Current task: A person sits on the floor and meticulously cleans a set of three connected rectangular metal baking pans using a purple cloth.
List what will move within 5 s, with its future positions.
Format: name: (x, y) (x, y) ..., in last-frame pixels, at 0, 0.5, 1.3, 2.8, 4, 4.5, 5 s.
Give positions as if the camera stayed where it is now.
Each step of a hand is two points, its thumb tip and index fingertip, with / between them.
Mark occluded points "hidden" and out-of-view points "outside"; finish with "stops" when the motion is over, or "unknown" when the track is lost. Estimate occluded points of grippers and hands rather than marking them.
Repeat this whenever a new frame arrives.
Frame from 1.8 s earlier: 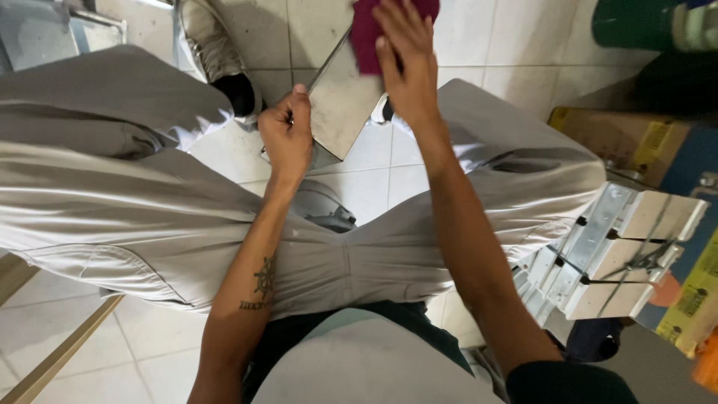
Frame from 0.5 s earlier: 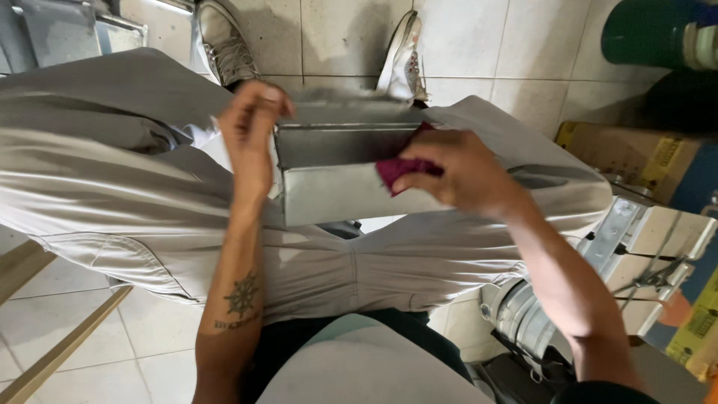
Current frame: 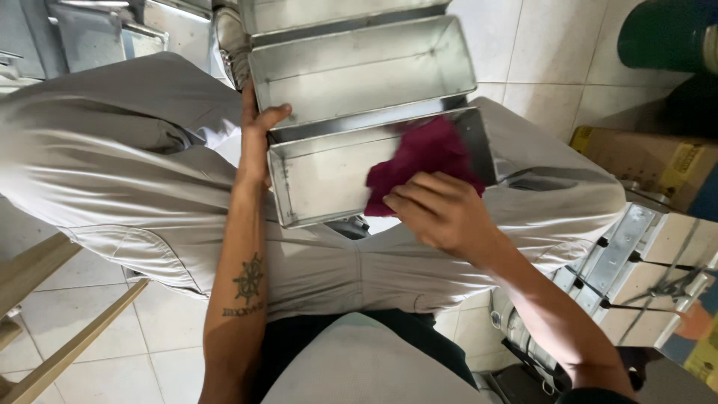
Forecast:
set of three connected metal baking pans: (361, 76) (354, 74) (346, 65) (352, 81) (349, 84) (333, 75) (334, 82)
purple cloth: (424, 163) (345, 181) (422, 133) (337, 187) (341, 193) (450, 136) (388, 148)
left hand: (288, 116)/(258, 77) (292, 137)/(235, 70) (272, 125)/(210, 82) (287, 149)/(227, 81) (311, 147)/(238, 72) (298, 136)/(223, 65) (298, 136)/(219, 63)
right hand: (396, 212)/(390, 208) (374, 196)/(362, 166) (449, 158)/(443, 151) (344, 214)/(326, 216) (340, 236)/(325, 205) (461, 167)/(447, 143) (406, 142)/(395, 131)

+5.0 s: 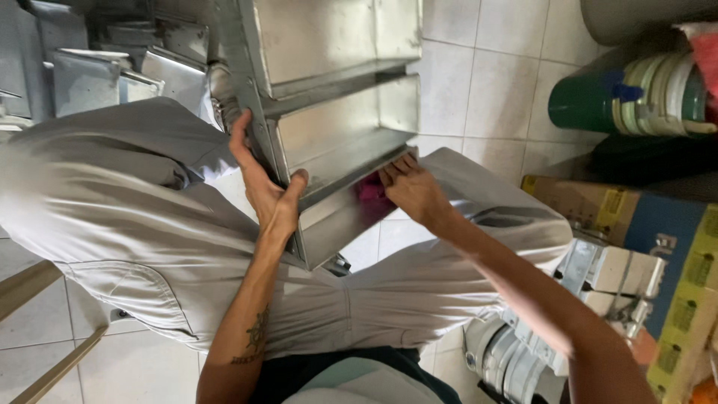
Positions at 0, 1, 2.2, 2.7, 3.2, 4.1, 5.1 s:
set of three connected metal baking pans: (339, 132) (343, 128) (346, 133) (356, 131) (353, 120) (346, 120) (388, 116)
purple cloth: (374, 191) (406, 179) (377, 147) (371, 149) (353, 164) (347, 173) (435, 118)
left hand: (304, 176)/(241, 113) (313, 183)/(241, 126) (330, 193)/(274, 138) (342, 192)/(283, 129) (360, 194)/(293, 129) (361, 200)/(279, 131) (322, 198)/(306, 120)
right hand: (390, 185)/(380, 176) (421, 166)/(412, 153) (372, 167)/(368, 165) (365, 182)/(360, 175) (376, 139)/(357, 145) (340, 153)/(342, 170) (405, 117)/(416, 128)

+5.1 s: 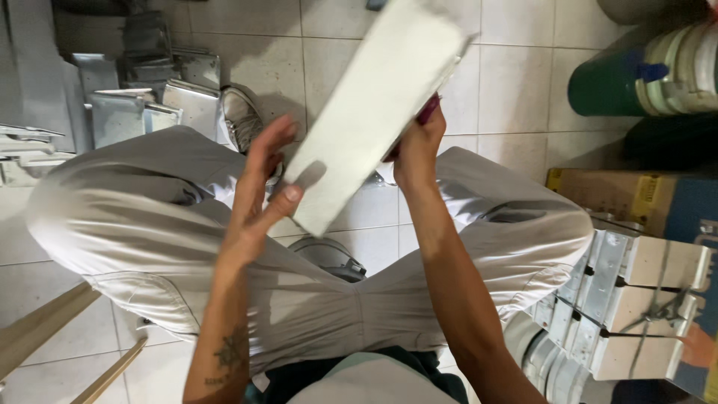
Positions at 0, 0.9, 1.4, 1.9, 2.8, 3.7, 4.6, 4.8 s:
set of three connected metal baking pans: (370, 114) (365, 111) (364, 110) (358, 118) (354, 126) (318, 150) (326, 154) (327, 159)
purple cloth: (424, 112) (382, 127) (375, 121) (393, 72) (379, 152) (349, 172) (334, 160) (320, 189)
left hand: (300, 194)/(286, 125) (301, 169)/(222, 98) (294, 171)/(220, 99) (292, 166)/(221, 93) (315, 170)/(242, 106) (356, 138)/(307, 84) (336, 130)/(306, 98) (336, 133)/(306, 104)
right hand: (394, 114)/(406, 124) (414, 127)/(386, 106) (373, 117)/(373, 101) (363, 115)/(353, 92) (397, 153)/(388, 133) (359, 156)/(350, 151) (306, 204)/(300, 179) (300, 223)/(293, 212)

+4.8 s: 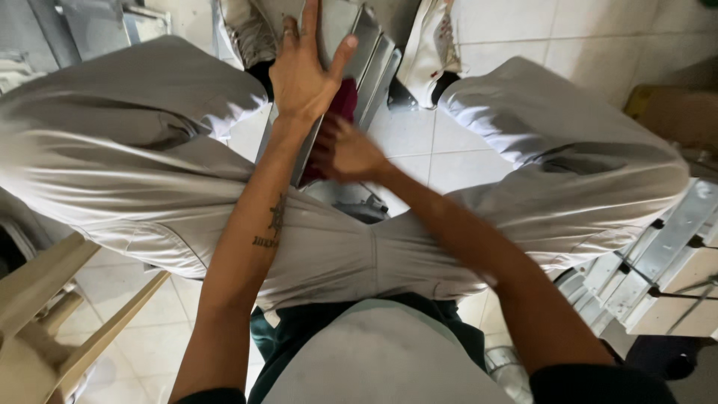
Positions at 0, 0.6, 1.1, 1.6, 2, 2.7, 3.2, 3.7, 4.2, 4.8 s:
set of three connected metal baking pans: (342, 81) (340, 88) (346, 90) (357, 91) (355, 94) (342, 119) (345, 114) stops
purple cloth: (337, 118) (352, 77) (347, 95) (334, 137) (316, 181) (371, 82) (375, 62) (379, 66) (374, 80) (380, 108)
left hand: (353, 44)/outside (354, 42)/(317, 13) (353, 44)/(318, 25) (356, 44)/(320, 23) (355, 44)/(322, 23) (362, 46)/(335, 40) (354, 45)/(329, 33) (357, 48)/(332, 25) (361, 50)/(330, 25) (350, 55)/(342, 21)
right hand: (313, 159)/(306, 145) (328, 131)/(334, 110) (332, 144)/(340, 137) (318, 177)/(304, 171) (312, 176)/(299, 172) (392, 60)/(371, 58) (397, 30)/(382, 37) (399, 30)/(377, 28) (389, 42)/(381, 41) (377, 99)/(379, 93)

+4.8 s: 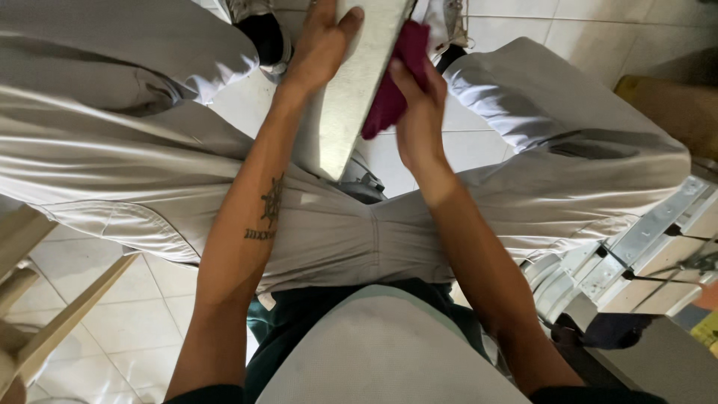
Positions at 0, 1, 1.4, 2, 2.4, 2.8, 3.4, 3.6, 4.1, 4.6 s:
set of three connected metal baking pans: (350, 79) (398, 77) (379, 76) (374, 67) (385, 41) (374, 71) (364, 66) (388, 43) (386, 43) (399, 28)
purple cloth: (398, 79) (466, 28) (405, 65) (402, 43) (401, 98) (397, 23) (390, 41) (401, 100) (413, 103) (470, 110)
left hand: (364, 13)/outside (375, 23)/outside (365, 9)/outside outside outside outside outside (365, 2)/outside (356, 4)/outside outside
right hand: (396, 67)/(398, 61) (456, 52)/(455, 36) (385, 113)/(376, 77) (359, 73)/(364, 20) (364, 140)/(373, 94) (351, 43)/outside (353, 73)/(358, 19) (370, 152)/(367, 113) (392, 152)/(384, 147) (505, 96)/(502, 85)

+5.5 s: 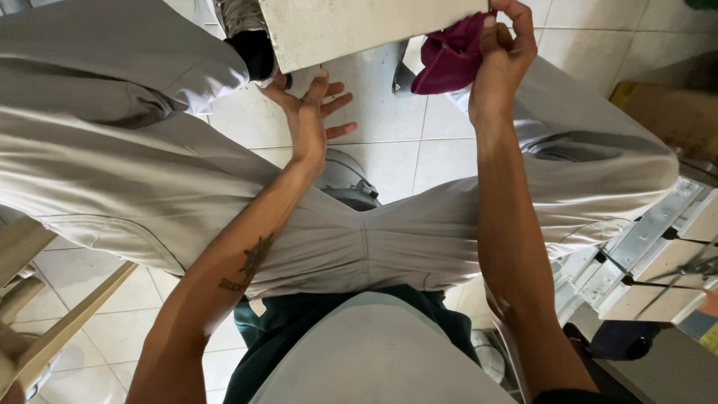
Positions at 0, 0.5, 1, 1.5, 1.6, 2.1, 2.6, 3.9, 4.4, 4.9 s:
set of three connected metal baking pans: (365, 20) (346, 24) (365, 60) (346, 51) (339, 57) (358, 39) (344, 43) (338, 39) (346, 43) (332, 41)
purple cloth: (451, 56) (445, 34) (423, 13) (357, 63) (359, 56) (376, 98) (356, 39) (353, 90) outside (344, 8)
left hand: (324, 80)/(289, 80) (326, 115)/(289, 97) (398, 190)/(392, 194) (316, 47)/(343, 43) (344, 59)/(360, 56) (357, 68)/(360, 62) (327, 67)/(326, 45) (331, 79)/(334, 65) (332, 51)/(351, 34) (316, 38)/(312, 23)
right hand: (488, 25)/(492, 15) (481, 6)/outside outside (359, 112)/(364, 67) (358, 109)/(358, 60) (373, 134)/(405, 89) (369, 82)/(369, 17) (342, 130)/(346, 84) (349, 30)/outside (346, 26)/outside

